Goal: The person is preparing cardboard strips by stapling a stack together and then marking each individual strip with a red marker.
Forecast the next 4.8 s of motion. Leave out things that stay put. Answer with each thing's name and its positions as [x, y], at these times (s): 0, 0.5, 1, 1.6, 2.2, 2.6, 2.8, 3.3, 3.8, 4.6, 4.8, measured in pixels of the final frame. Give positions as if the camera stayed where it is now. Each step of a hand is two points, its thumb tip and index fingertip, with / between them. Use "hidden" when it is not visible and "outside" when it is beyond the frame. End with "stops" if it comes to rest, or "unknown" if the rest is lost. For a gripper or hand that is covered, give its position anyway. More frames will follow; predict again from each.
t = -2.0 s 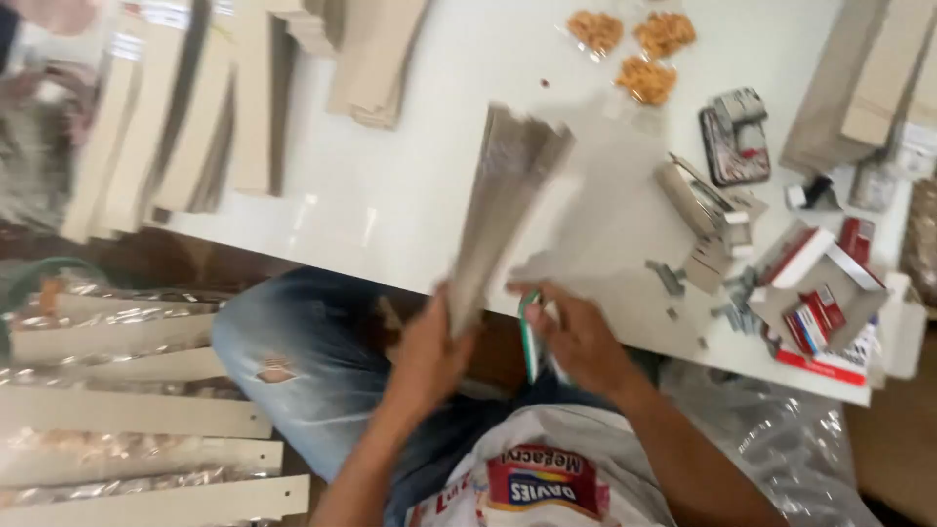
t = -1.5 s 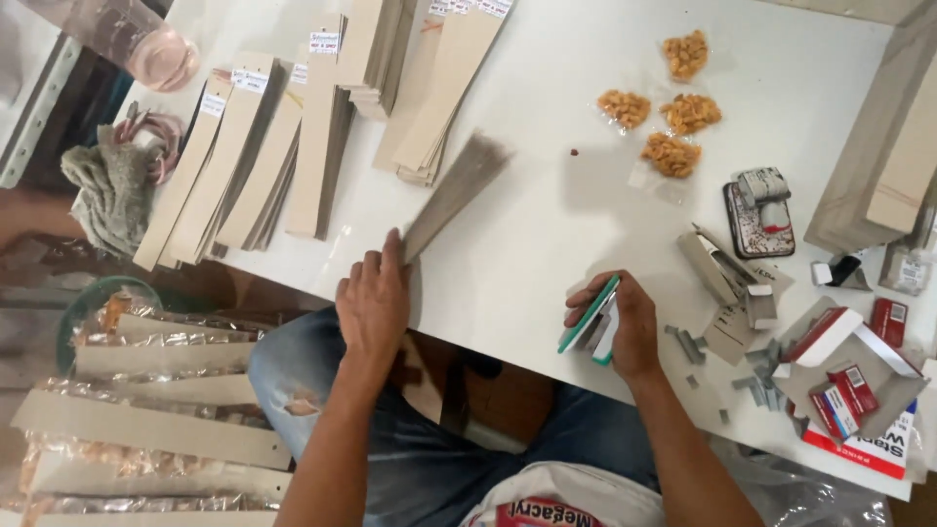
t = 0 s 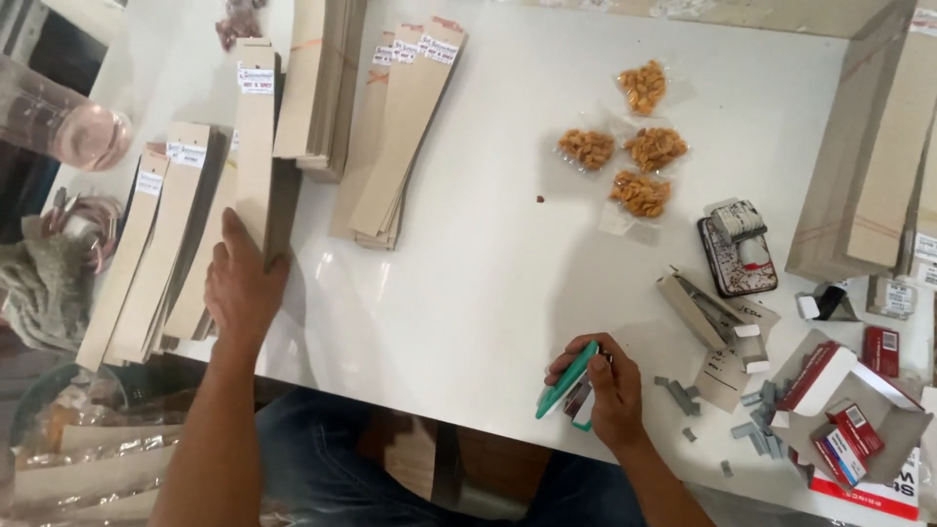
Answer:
green and white stapler: [571, 385] [567, 382] [566, 380] [568, 387] [572, 391] [573, 399] [539, 429] [568, 469] [523, 423] [553, 322] [540, 334]
fanned bunch of labelled cardboard strips: [406, 135] [406, 135] [406, 135] [440, 129] [427, 217] [451, 330] [446, 366] [446, 366] [446, 366] [492, 416] [497, 452]
thin bundle of cardboard strips: [255, 154] [276, 61] [281, 45] [278, 245] stops
thick stack of cardboard strips: [275, 176] [281, 89] [281, 72] [282, 250] stops
left hand: [283, 254]/[222, 210] [292, 171]/[255, 145] [293, 172]/[237, 102] [434, 192]/[411, 157] [402, 281]/[386, 247] [442, 427]/[413, 377] [528, 462]/[517, 400] [534, 457]/[557, 438] [501, 442]/[511, 409] [476, 515]/[461, 476] [508, 523]/[473, 470]
right hand: [595, 355]/[567, 354] [588, 353]/[563, 354] [586, 352]/[564, 351] [590, 355]/[565, 354] [590, 359]/[566, 358] [596, 341]/[574, 362] [555, 362]/[526, 385] [691, 424]/[660, 461] [593, 414]/[594, 370] [536, 315]/[552, 330] [521, 338]/[505, 333]

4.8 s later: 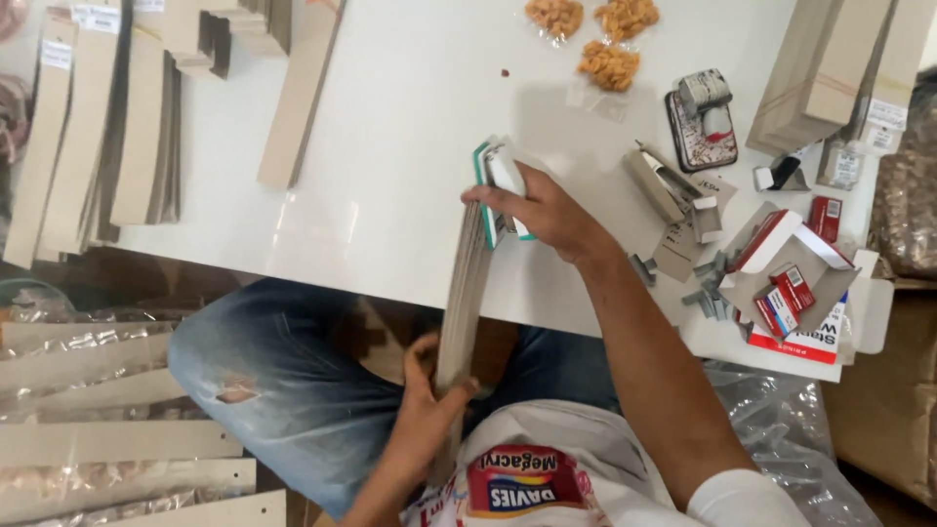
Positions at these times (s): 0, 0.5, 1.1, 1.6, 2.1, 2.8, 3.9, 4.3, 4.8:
green and white stapler: [499, 190] [485, 222] [497, 167] [505, 147] [480, 161] [451, 173] [453, 177] [447, 175] [442, 180]
fanned bunch of labelled cardboard strips: [461, 322] [458, 326] [450, 320] [433, 310] [426, 313] stops
left hand: [472, 382]/[438, 341] [480, 383]/[445, 327] [463, 305]/[459, 283] [441, 314]/[455, 309] [441, 312]/[440, 301] [446, 313]/[426, 289] [418, 318]/[432, 315] [429, 315]/[428, 312] [436, 316]/[420, 296]
right hand: [480, 192]/[465, 193] [468, 226]/[446, 198] [470, 177]/[463, 168] [504, 95]/[496, 110] [486, 104]/[496, 150] [453, 113]/[444, 116] [455, 117]/[450, 148] [451, 114]/[468, 165] [446, 117]/[474, 165]

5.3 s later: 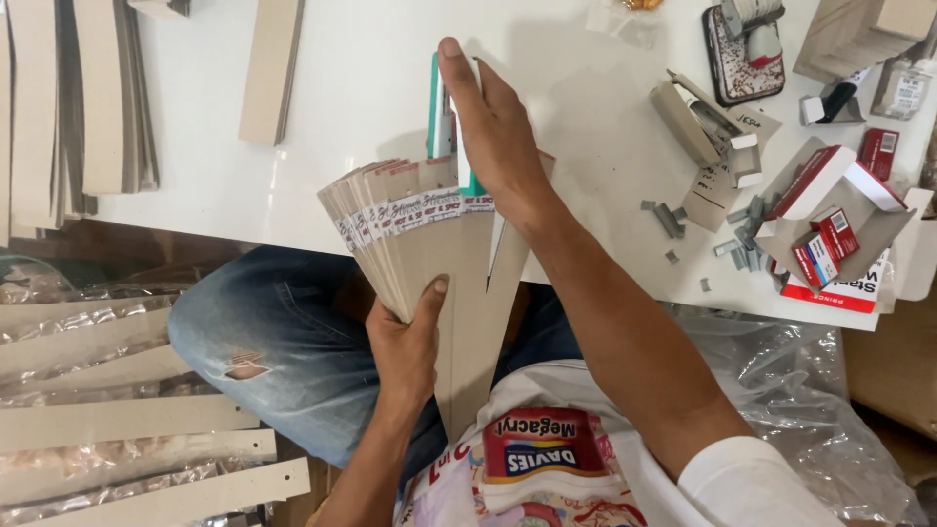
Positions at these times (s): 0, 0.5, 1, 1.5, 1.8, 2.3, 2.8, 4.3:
green and white stapler: [449, 123] [461, 124] [448, 130] [448, 118] [437, 121] [449, 118] [439, 126] [428, 123]
left hand: [444, 285]/[428, 265] [427, 289]/[443, 287] [450, 283]/[434, 264] [438, 285]/[431, 275] [449, 282]/[426, 256] [423, 287]/[433, 302] [433, 282]/[439, 284] [442, 281]/[430, 259]
right hand: [450, 45]/[480, 111] [463, 46]/[457, 49] [450, 46]/[483, 106] [449, 35]/[456, 96] [436, 35]/[462, 103] [456, 40]/[431, 48] [432, 39]/[476, 101] [422, 35]/[445, 100]

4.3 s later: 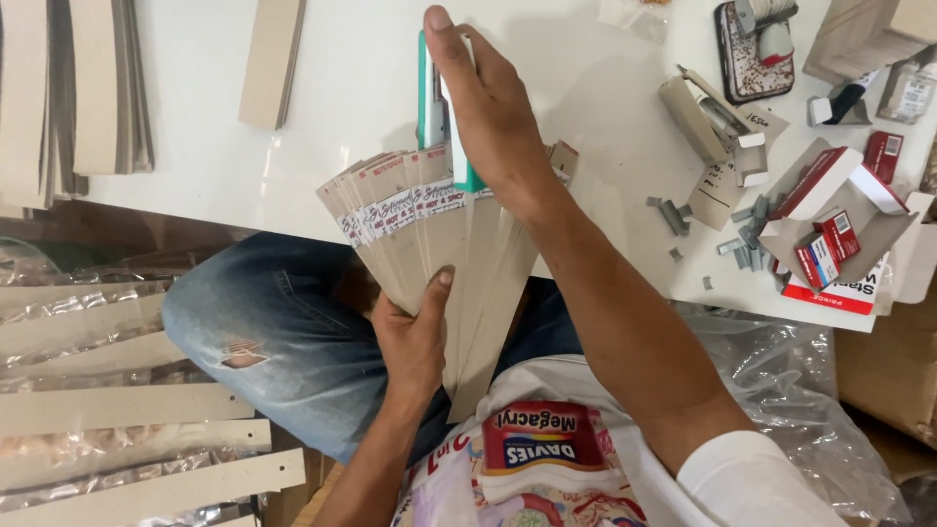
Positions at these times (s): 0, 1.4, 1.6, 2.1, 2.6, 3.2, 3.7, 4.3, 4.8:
green and white stapler: [442, 111] [462, 100] [456, 105] [447, 105] [467, 98] [459, 101] [453, 98] [451, 100] [461, 97]
fanned bunch of labelled cardboard strips: [451, 263] [457, 257] [457, 257] [455, 259] [464, 256] [463, 254] [460, 252] [462, 251] [470, 248]
left hand: [447, 275]/[434, 252] [456, 271]/[439, 245] [459, 271]/[441, 245] [444, 274]/[434, 255] [434, 277]/[433, 309] [445, 270]/[455, 268] [453, 267]/[439, 247] [443, 267]/[446, 272] [433, 271]/[454, 261]
right hand: [441, 19]/[459, 89] [472, 8]/[478, 80] [462, 11]/[484, 83] [446, 12]/[466, 81] [469, 6]/[480, 76] [461, 11]/[480, 74] [452, 10]/[473, 76] [449, 16]/[446, 66] [464, 14]/[460, 76]

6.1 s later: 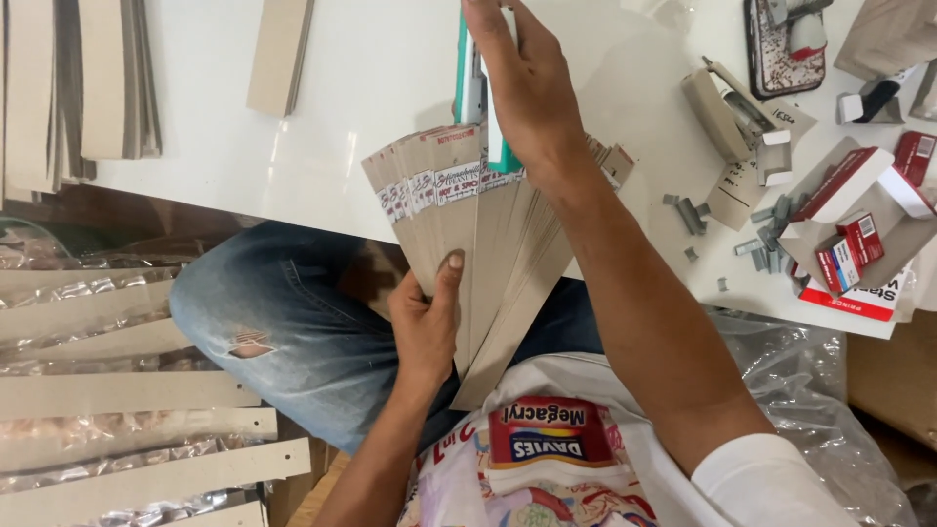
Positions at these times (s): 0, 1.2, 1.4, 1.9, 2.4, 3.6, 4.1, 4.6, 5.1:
green and white stapler: [479, 88] [474, 90] [485, 87] [469, 89] [469, 86] [475, 89] [474, 84] [470, 90] [454, 86]
left hand: [455, 262]/[446, 298] [471, 259]/[465, 244] [447, 269]/[471, 269] [472, 259]/[464, 247] [461, 257]/[454, 244] [476, 260]/[468, 249] [460, 259]/[464, 252] [441, 272]/[452, 235] [472, 255]/[466, 248]
right hand: outside/[496, 66] outside/[495, 66] outside/[520, 62] outside/[499, 59] outside/[475, 53] outside/[512, 58] outside/[481, 54] outside/[496, 69] outside/[469, 58]

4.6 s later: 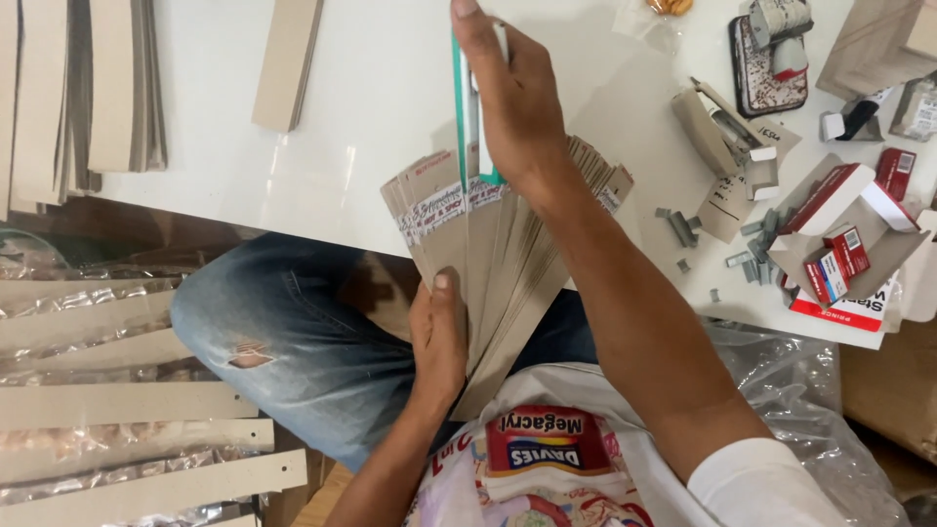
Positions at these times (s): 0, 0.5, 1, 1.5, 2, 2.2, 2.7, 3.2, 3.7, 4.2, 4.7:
green and white stapler: [471, 105] [456, 102] [482, 95] [473, 97] [468, 95] [520, 67] [626, 184] [572, 295] [647, 334] [679, 347] [660, 346]
fanned bunch of labelled cardboard strips: [490, 255] [486, 252] [496, 248] [496, 249] [493, 248] [481, 237] [477, 235] [494, 227] stops
left hand: [441, 280]/[451, 245] [471, 264]/[465, 257] [459, 260]/[462, 287] [474, 261]/[472, 247] [454, 255]/[465, 260] [424, 238]/[412, 234] [431, 236]/[359, 210] [543, 311]/[552, 286] [591, 320]/[597, 340] [682, 286]/[694, 279] [707, 241]/[714, 232]
right hand: [465, 14]/[496, 86] [450, 10]/[470, 76] [482, 12]/[496, 67] [463, 7]/[505, 78] [468, 11]/[468, 70] outside/[545, 18] [691, 141]/[635, 140] [611, 293]/[603, 224] [780, 295]/[772, 312] [692, 376]/[686, 345] [667, 378]/[673, 333]

